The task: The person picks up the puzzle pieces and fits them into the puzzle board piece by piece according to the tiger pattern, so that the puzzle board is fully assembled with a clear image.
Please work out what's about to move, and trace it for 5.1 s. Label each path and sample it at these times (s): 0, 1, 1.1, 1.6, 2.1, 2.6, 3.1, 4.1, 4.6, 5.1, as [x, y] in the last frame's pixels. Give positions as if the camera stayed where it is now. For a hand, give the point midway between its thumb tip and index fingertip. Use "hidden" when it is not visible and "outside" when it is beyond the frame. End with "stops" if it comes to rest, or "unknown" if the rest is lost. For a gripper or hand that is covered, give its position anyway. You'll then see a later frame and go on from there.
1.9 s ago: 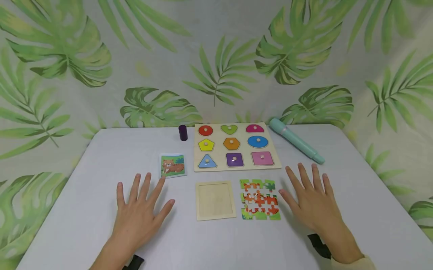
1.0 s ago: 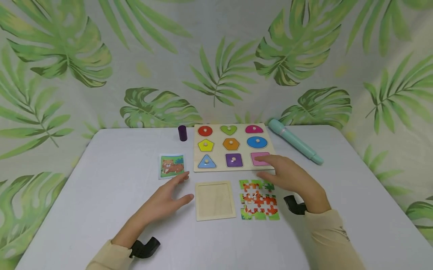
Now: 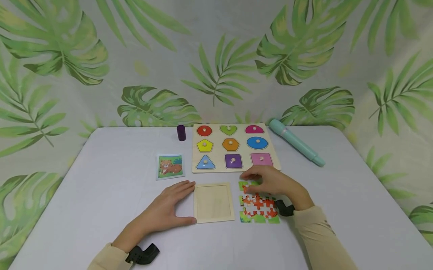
green and orange corner puzzle piece: [244, 187] [244, 186] [244, 187] [243, 183] [239, 180] [230, 181] [220, 181] [207, 190] stops
right hand: [245, 184] [245, 186] [245, 186] [246, 183] [242, 179] [233, 180] [223, 181] [210, 189] stops

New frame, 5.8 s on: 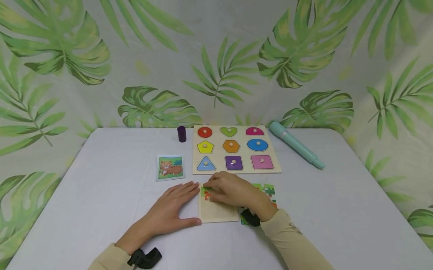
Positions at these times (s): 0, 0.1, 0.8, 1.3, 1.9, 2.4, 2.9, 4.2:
right hand: [209, 192] [210, 192] [219, 191] [229, 186] [242, 181] [249, 180] [254, 181] [257, 187]

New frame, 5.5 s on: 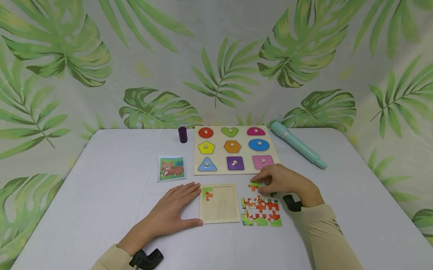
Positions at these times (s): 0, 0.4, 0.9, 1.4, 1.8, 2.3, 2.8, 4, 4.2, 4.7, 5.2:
green and orange edge puzzle piece: [255, 186] [254, 185] [253, 184] [251, 182] [248, 180] [242, 181] [236, 182] [221, 188] [219, 189] [217, 191] [216, 192]
right hand: [257, 187] [257, 186] [256, 185] [254, 183] [250, 182] [245, 182] [239, 183] [225, 187] [222, 189] [220, 192] [220, 194]

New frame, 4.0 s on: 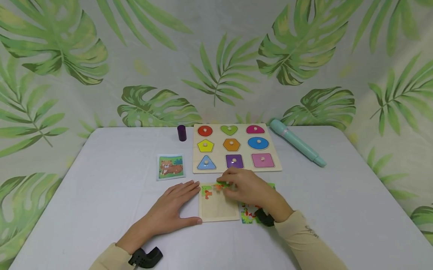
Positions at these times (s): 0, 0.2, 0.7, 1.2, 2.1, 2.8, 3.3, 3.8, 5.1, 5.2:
right hand: [224, 186] [221, 187] [220, 190] [219, 192] [218, 194] [218, 194] [219, 194] [219, 193] [231, 184] [232, 184]

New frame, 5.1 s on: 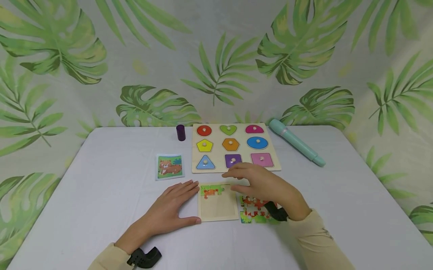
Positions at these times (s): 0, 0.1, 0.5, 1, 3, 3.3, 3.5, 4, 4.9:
right hand: [230, 183] [232, 183] [238, 181] [247, 179] [264, 186] stops

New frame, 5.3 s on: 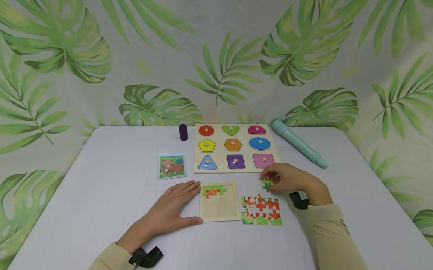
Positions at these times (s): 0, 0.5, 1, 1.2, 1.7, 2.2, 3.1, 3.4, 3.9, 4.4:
dark green corner puzzle piece: [266, 184] [266, 184] [265, 183] [265, 183] [262, 180] [257, 179] [247, 181] [243, 182] [238, 185] [232, 188]
right hand: [266, 185] [267, 185] [266, 185] [265, 184] [264, 181] [259, 179] [249, 182] [244, 183] [239, 186] [234, 188]

